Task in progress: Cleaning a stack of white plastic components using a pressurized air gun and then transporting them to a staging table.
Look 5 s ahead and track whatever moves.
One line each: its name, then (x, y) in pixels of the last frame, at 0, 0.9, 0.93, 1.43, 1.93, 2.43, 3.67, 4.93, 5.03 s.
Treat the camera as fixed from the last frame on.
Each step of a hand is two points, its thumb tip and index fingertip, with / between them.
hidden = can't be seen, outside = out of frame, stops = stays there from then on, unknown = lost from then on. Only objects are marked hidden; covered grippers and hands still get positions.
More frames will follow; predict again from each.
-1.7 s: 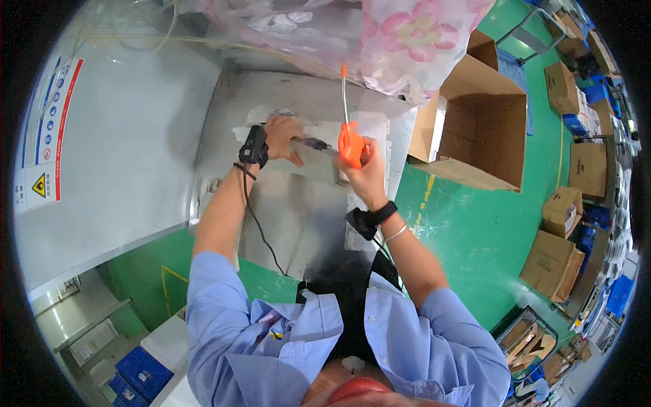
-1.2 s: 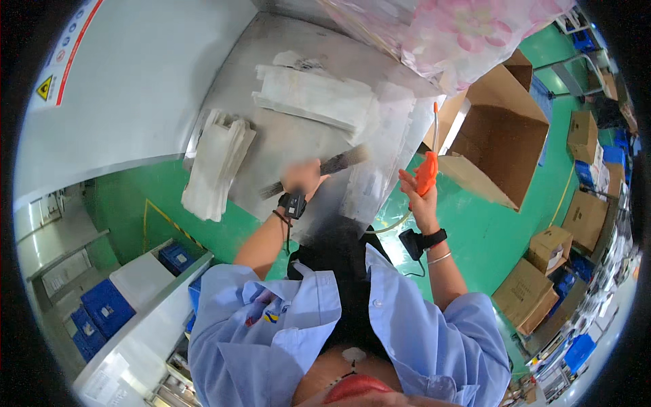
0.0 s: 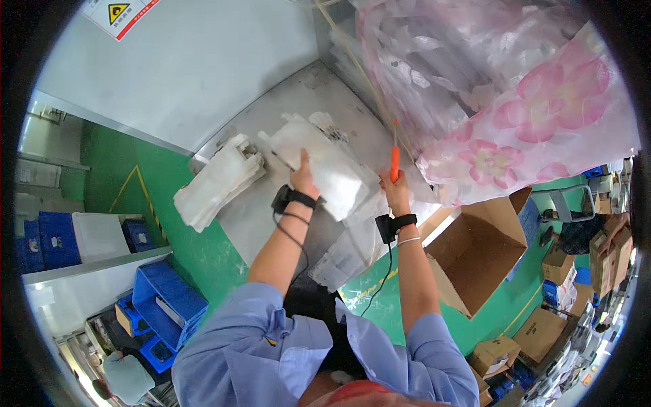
orange air gun: (395, 162) (323, 237) (323, 236) (364, 253) (372, 257) (320, 190) (309, 188) (322, 345) (331, 361)
stack of white plastic sheets: (316, 168) (289, 216) (291, 217) (282, 237) (275, 234) (277, 246) (280, 250) (306, 352) (310, 353)
left hand: (304, 151)/(310, 154) (295, 206)/(293, 209) (300, 208)/(291, 210) (290, 234)/(280, 223) (285, 240)/(269, 227) (291, 249)/(272, 239) (266, 279)/(243, 266) (291, 366)/(308, 354) (294, 366)/(313, 356)
right hand: (379, 172)/(389, 173) (310, 257)/(325, 237) (311, 257)/(325, 237) (343, 270)/(354, 254) (355, 273)/(362, 256) (311, 226)/(312, 195) (313, 226)/(303, 196) (338, 349)/(339, 337) (343, 369)/(348, 352)

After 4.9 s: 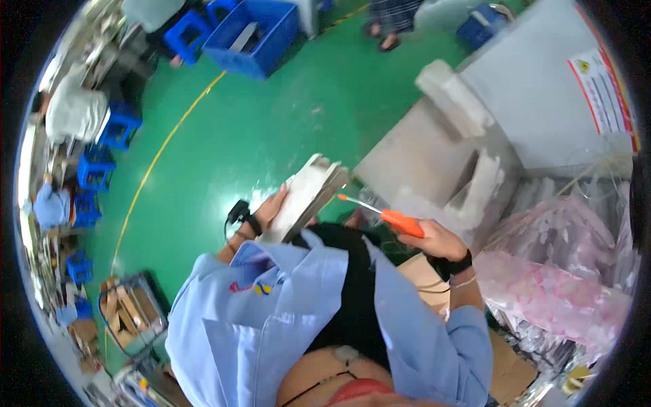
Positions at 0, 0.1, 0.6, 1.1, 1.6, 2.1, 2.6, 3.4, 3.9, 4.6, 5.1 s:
orange air gun: (401, 222) (370, 235) (337, 229) (344, 231) (355, 234) (354, 238) (350, 238) (349, 242) (349, 244) (359, 217) (356, 208)
stack of white plastic sheets: (303, 200) (297, 205) (281, 210) (286, 208) (289, 206) (292, 205) (286, 201) (275, 204) (277, 202) (281, 194) (275, 191)
left hand: (284, 186)/(294, 203) (276, 190)/(285, 208) (257, 202)/(273, 217) (259, 201)/(276, 215) (265, 200)/(277, 217) (266, 197)/(280, 212) (258, 193)/(284, 197) (248, 200)/(271, 196) (245, 200)/(271, 196) (254, 194)/(278, 196) (245, 197)/(270, 195)
right hand: (414, 239)/(415, 235) (376, 251)/(386, 249) (338, 244)/(350, 245) (343, 249)/(354, 252) (352, 254)/(363, 256) (353, 257)/(363, 258) (351, 258)/(361, 261) (350, 256)/(359, 257) (347, 262)/(356, 259) (366, 235)/(360, 228) (364, 226)/(360, 221)

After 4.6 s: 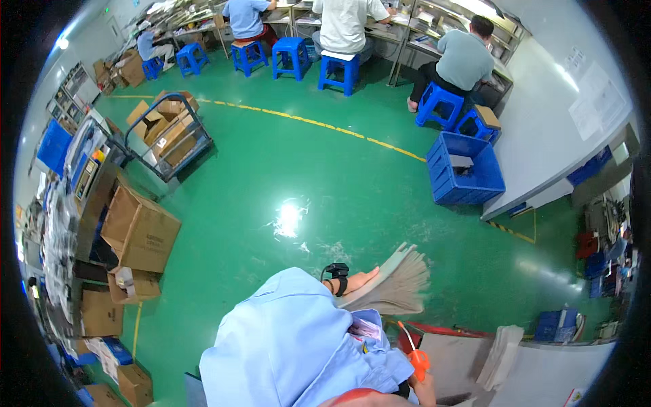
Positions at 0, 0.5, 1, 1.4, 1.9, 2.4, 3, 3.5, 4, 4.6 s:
stack of white plastic sheets: (384, 288) (386, 283) (385, 285) (381, 283) (378, 285) (377, 283) (382, 289) (382, 291) (377, 284) (373, 282)
right hand: (409, 375)/(408, 367) (416, 370)/(414, 364) (413, 376)/(410, 374) (404, 374)/(403, 379) (401, 378)/(400, 380) (400, 376)/(400, 380) (410, 375)/(410, 379) (409, 376)/(409, 382) stops

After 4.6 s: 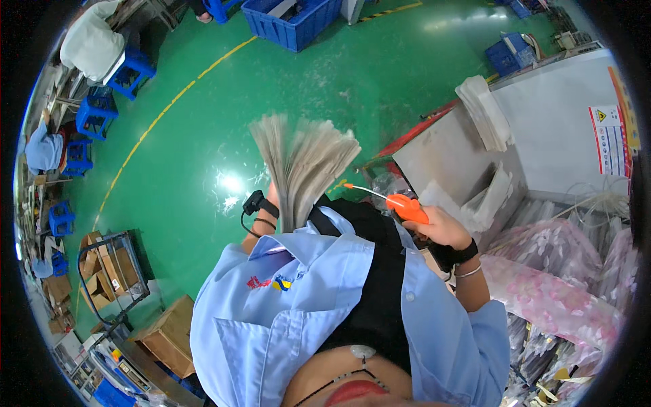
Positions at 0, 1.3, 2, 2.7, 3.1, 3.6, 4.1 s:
orange air gun: (406, 208) (403, 216) (404, 225) (407, 204) (408, 204) (409, 210) (461, 205)
stack of white plastic sheets: (301, 173) (305, 175) (274, 124) (277, 128) (280, 124) (277, 126) (320, 188)
left hand: (277, 162)/(305, 162) (277, 165)/(304, 164) (252, 126)/(282, 113) (257, 129)/(274, 117) (263, 124)/(283, 113) (253, 125)/(282, 111) (316, 197)/(308, 183)
right hand: (407, 230)/(413, 230) (402, 236)/(407, 234) (406, 242)/(406, 236) (399, 236)/(401, 223) (402, 233)/(404, 224) (407, 235)/(409, 228) (448, 222)/(448, 216)

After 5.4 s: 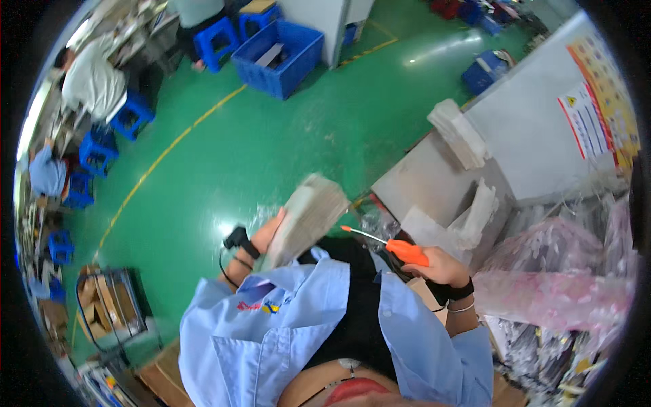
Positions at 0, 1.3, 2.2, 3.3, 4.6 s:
orange air gun: (406, 251) (379, 242) (385, 252) (392, 245) (384, 246)
stack of white plastic sheets: (301, 222) (291, 206) (290, 208) (301, 212) hidden
left hand: (282, 211)/(297, 217) (254, 191)/(295, 195) (250, 192)/(294, 190) (284, 211)/(287, 213) unknown
right hand: (409, 271)/(409, 266) (381, 261)/(395, 265) (385, 266)/(394, 261) (393, 266)/(398, 259) (385, 259)/(393, 253)

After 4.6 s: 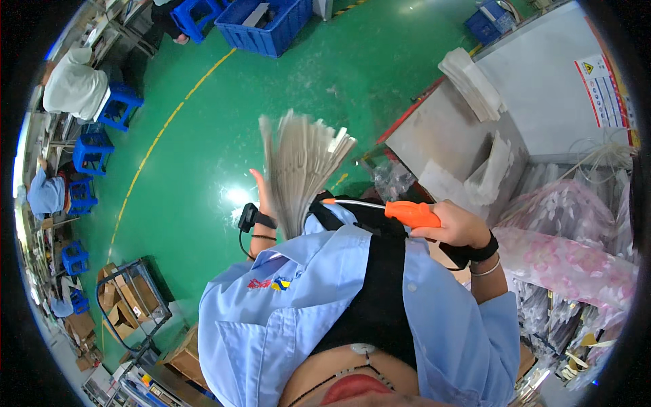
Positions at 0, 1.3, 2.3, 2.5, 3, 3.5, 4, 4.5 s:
orange air gun: (410, 214) (408, 211) (417, 201) (433, 201) (442, 198) (461, 198) (405, 133) (398, 106)
stack of white plastic sheets: hidden hidden (309, 168) (311, 164) (290, 140) (326, 131) (373, 161) (350, 178)
right hand: (413, 229)/(419, 220) (414, 228)/(418, 217) (421, 227)/(427, 215) (433, 221)/(434, 210) (436, 218)/(438, 208) (457, 212)/(456, 199) (417, 168)/(413, 124) (395, 146)/(395, 113)

